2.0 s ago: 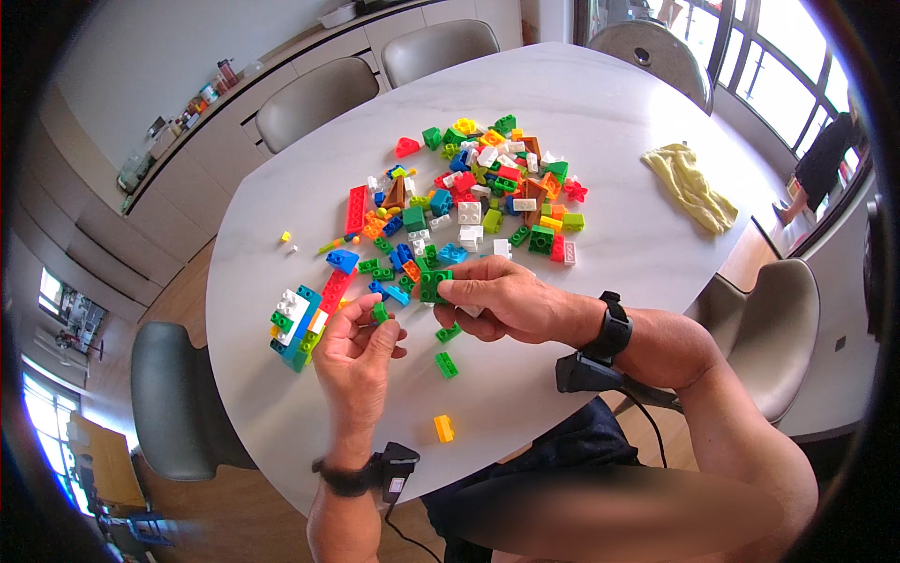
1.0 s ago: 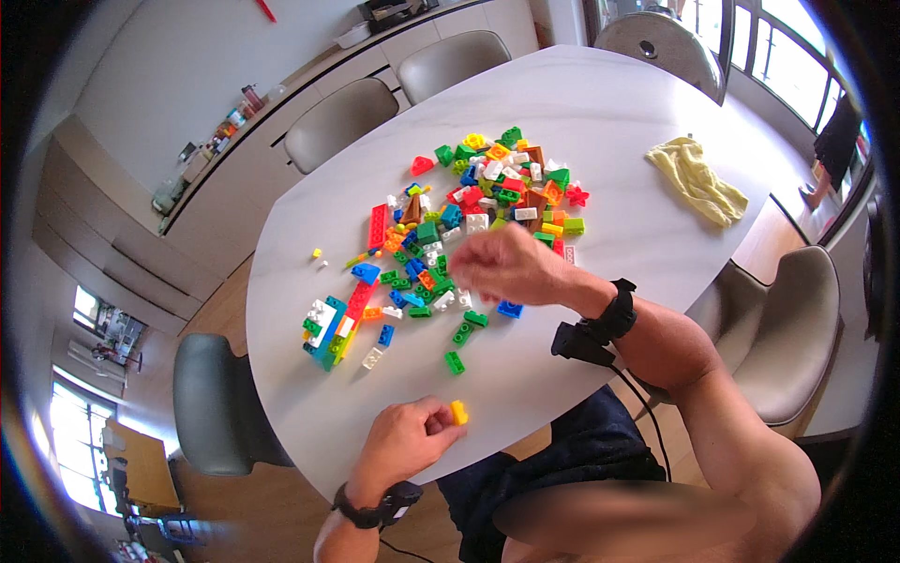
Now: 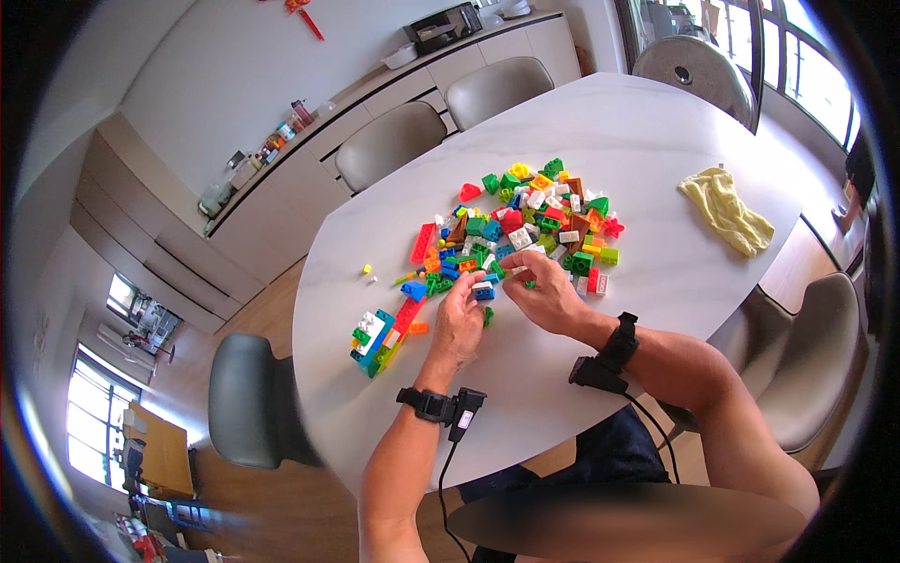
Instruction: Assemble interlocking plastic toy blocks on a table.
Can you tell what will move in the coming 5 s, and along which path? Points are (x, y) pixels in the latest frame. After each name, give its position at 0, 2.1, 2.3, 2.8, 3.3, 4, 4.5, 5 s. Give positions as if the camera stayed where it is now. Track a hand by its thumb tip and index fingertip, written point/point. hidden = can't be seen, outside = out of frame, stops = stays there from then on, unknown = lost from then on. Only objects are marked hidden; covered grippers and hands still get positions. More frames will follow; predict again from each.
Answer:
long red plate: (408, 314) (465, 337) (464, 336) (481, 340) (493, 348) (491, 345) (515, 340) (535, 336)
teal square brick: (385, 320) (443, 341) (443, 340) (465, 344) (489, 351) (491, 345) hidden hidden
white square brick: (371, 325) (424, 343) (424, 342) (446, 346) (469, 353) (471, 348) hidden hidden
small green brick: (360, 336) (407, 352) (408, 351) (429, 352) (450, 358) (453, 353) hidden hidden
small yellow brick: hidden hidden hidden (419, 356) (440, 356) (442, 352) hidden hidden
blue sloped block: (413, 290) (484, 299) (488, 272) (481, 290) stops
left hand: (479, 309)/(482, 279) (442, 358)/(427, 337) (443, 358)/(429, 337) (463, 359)/(439, 324) (479, 373)/(465, 348) (477, 367)/(463, 342) (495, 366)/(478, 346) (469, 360)/(459, 341)
right hand: (507, 286)/(505, 270) (495, 319)/(493, 292) (502, 286)/(503, 248) (480, 367)/(461, 318) (479, 375)/(471, 343) (478, 368)/(465, 334) (490, 378)/(479, 338) (451, 361)/(465, 346)

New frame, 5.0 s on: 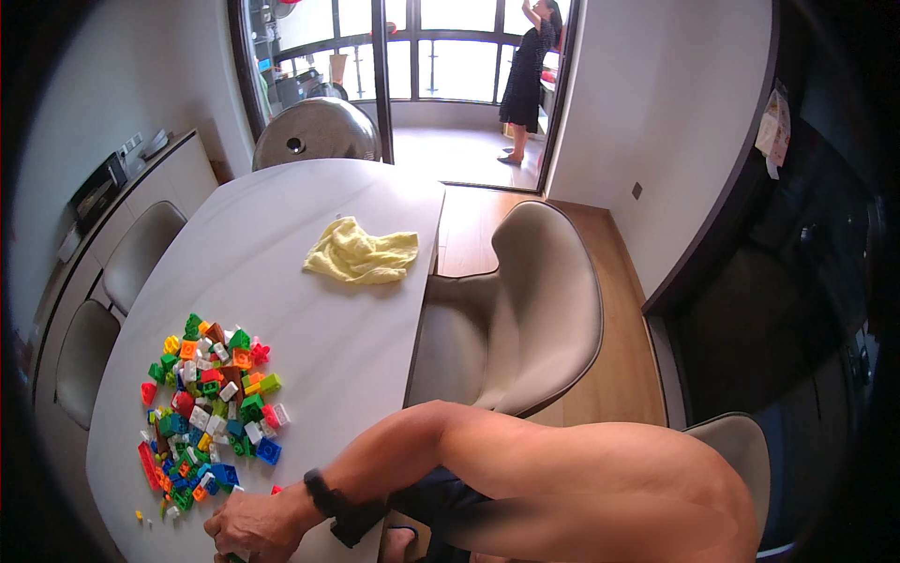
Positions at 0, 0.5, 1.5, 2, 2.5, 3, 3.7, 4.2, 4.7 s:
long red plate: (280, 505) (287, 492) (264, 524) (266, 519) (272, 538) hidden hidden (284, 527) (275, 525)
white square brick: hidden hidden (250, 537) (204, 500) (165, 459) stops
small white brick: hidden hidden (258, 559) (258, 558) (263, 552) (261, 549) (263, 545) (217, 493) (225, 479)
small yellow brick: hidden hidden (237, 560) (236, 561) (242, 555) (242, 552) stops
left hand: (259, 556)/(238, 546) (273, 556)/(246, 554) (270, 554)/(243, 542) (274, 553)/(239, 541) (281, 556)/(241, 542) (271, 557)/(244, 539) (278, 552)/(254, 540) stops
right hand: outside/(243, 550) (215, 510)/(228, 501) (271, 560)/(247, 534) (198, 492)/(185, 439) outside/(229, 544) outside/(237, 543) outside/(238, 549) (216, 520)/(202, 499) (261, 560)/(241, 546)

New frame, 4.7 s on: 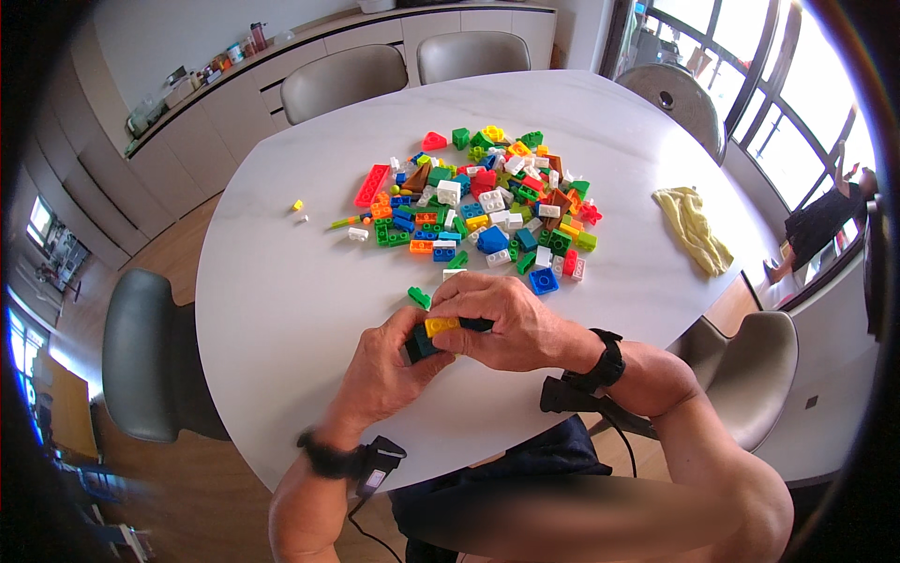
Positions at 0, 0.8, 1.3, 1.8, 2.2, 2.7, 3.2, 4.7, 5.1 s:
long red plate: (490, 330) (491, 313) (493, 310) (496, 314) (480, 317) stops
orange square brick: hidden hidden hidden (440, 326) (455, 320) (454, 316) (443, 320) (387, 291) (343, 231)
blue square brick: (434, 333) (423, 325) (421, 319) (417, 323) (433, 319) (447, 288) (441, 293) (459, 258) (464, 253)
teal square brick: (477, 324) (455, 316) (453, 307) (476, 238) (500, 243) (500, 243) (500, 243) hidden hidden
teal square brick: (418, 343) (394, 334) (393, 330) (388, 331) (406, 329) (408, 333) (403, 332) hidden (464, 272)
small yellow brick: (442, 325) (474, 251) (474, 251) (474, 251) (474, 251) (474, 251) (474, 251) hidden hidden
left hand: (454, 355)/(438, 320) (442, 342)/(424, 312) (439, 337)/(419, 312) (430, 340)/(417, 306) (431, 347)/(420, 293) (432, 349)/(423, 308) (450, 337)/(430, 312) (403, 308)/(374, 262) (397, 348)/(385, 292)
right hand: (440, 341)/(434, 315) (453, 346)/(446, 305) (447, 338)/(441, 290) (488, 232)/(489, 267) (443, 347)/(426, 298) (451, 305)/(446, 271) (454, 308)/(443, 276) (466, 278)/(458, 242) (482, 267)/(482, 222)

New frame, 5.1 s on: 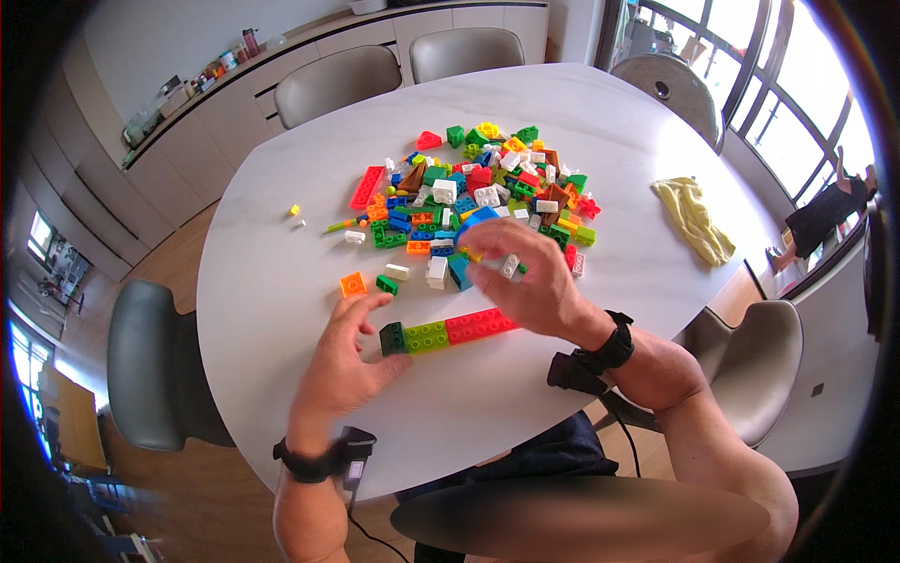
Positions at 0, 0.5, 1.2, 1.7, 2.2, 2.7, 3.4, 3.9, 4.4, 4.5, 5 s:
long red plate: (481, 325) (474, 319) (466, 311) (474, 311) (471, 312) (479, 318) (463, 318) (469, 336) (460, 347) (462, 338) (463, 305)
long yellow plate: hidden hidden hidden (415, 333) (412, 333) (406, 337) (408, 336) (438, 360) (406, 372) (403, 362) (392, 312)
lime green 2x4 brick: (425, 336) (432, 334) (414, 314) (395, 315) (392, 313) (399, 320) (401, 318) (402, 350) (410, 339) (405, 322) (402, 283)
dark green sloped block: (392, 338) (393, 315) (330, 312) stops
left hand: (396, 350)/(383, 295) (405, 336)/(393, 304) (406, 330)/(397, 294) (382, 314)/(381, 295) (377, 310)/(376, 298) (364, 310)/(394, 308) (367, 302)/(391, 305) (436, 359)/(423, 331) (410, 328)/(407, 339) (401, 322)/(405, 317) (402, 312)/(404, 300)
right hand: (478, 267)/(476, 221) (449, 348)/(438, 319) (449, 337)/(445, 300) (448, 345)/(448, 321) (443, 346)/(442, 321) (443, 352)/(440, 336) (440, 356)/(441, 333) (449, 372)/(441, 334) (447, 381)/(438, 339) (447, 375)/(440, 335) (444, 340)/(441, 305)

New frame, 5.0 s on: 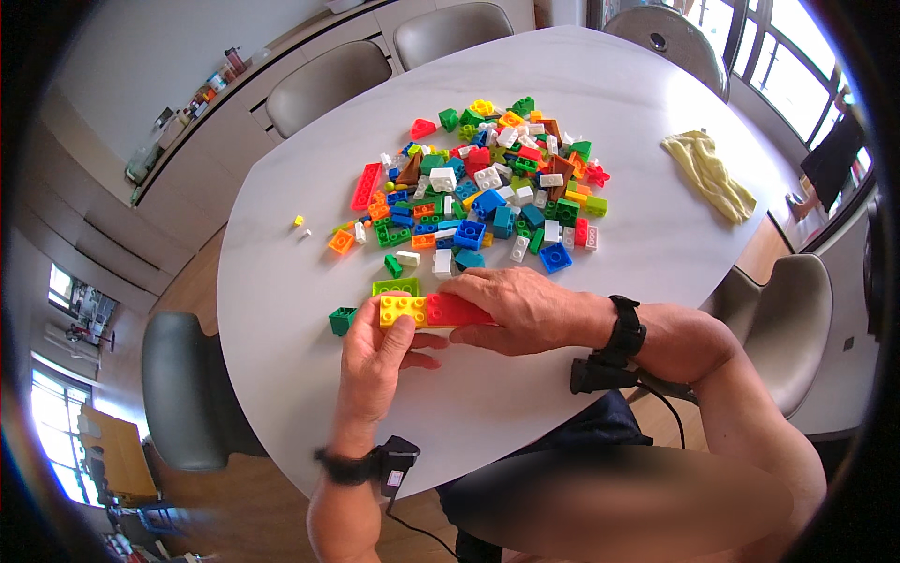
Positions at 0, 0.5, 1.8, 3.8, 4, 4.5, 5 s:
long red plate: (456, 310) (453, 321) (458, 276) (470, 188) stops
long yellow plate: (405, 311) (400, 326) (443, 313) (448, 301) stops
dark green sloped block: (342, 321) (342, 321) (342, 321) (390, 319) (362, 303) (347, 285) (347, 285)
left hand: (410, 313)/(413, 298) (399, 315)/(408, 305) (451, 337)/(443, 298) (391, 329)/(381, 295) (360, 308)/(353, 290) (328, 299)/(315, 269) (374, 199)/(362, 192)
right hand: (457, 336)/(451, 299) (454, 343)/(450, 311) (441, 315)/(444, 311) (488, 232)/(486, 183) (483, 248)/(473, 226) (463, 318)/(457, 298) (464, 304)/(466, 294)

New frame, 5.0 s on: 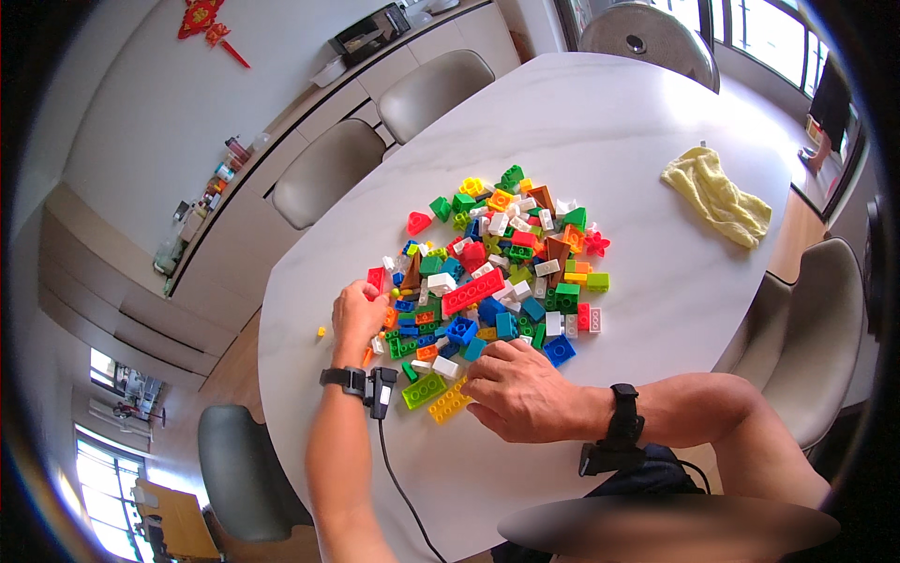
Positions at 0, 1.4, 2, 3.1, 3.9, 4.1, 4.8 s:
long red plate: (375, 279) (378, 424) (384, 416) (419, 425) (433, 425) (433, 423) (411, 433)
long yellow plate: (451, 401) (451, 401) (441, 412) (428, 418) (440, 419) (440, 417) (446, 426)
left hand: (386, 300)/(374, 292) (352, 419)/(379, 384) (364, 415)/(386, 383) (432, 434)/(422, 391) (447, 431)/(439, 396) (449, 429)/(442, 397) (443, 437)/(422, 399)
right hand: (474, 406)/(475, 397) (496, 317)/(495, 307) (477, 390)/(467, 384) (455, 438)/(433, 404) (456, 441)/(440, 415) (457, 441)/(445, 416) (467, 432)/(448, 398)

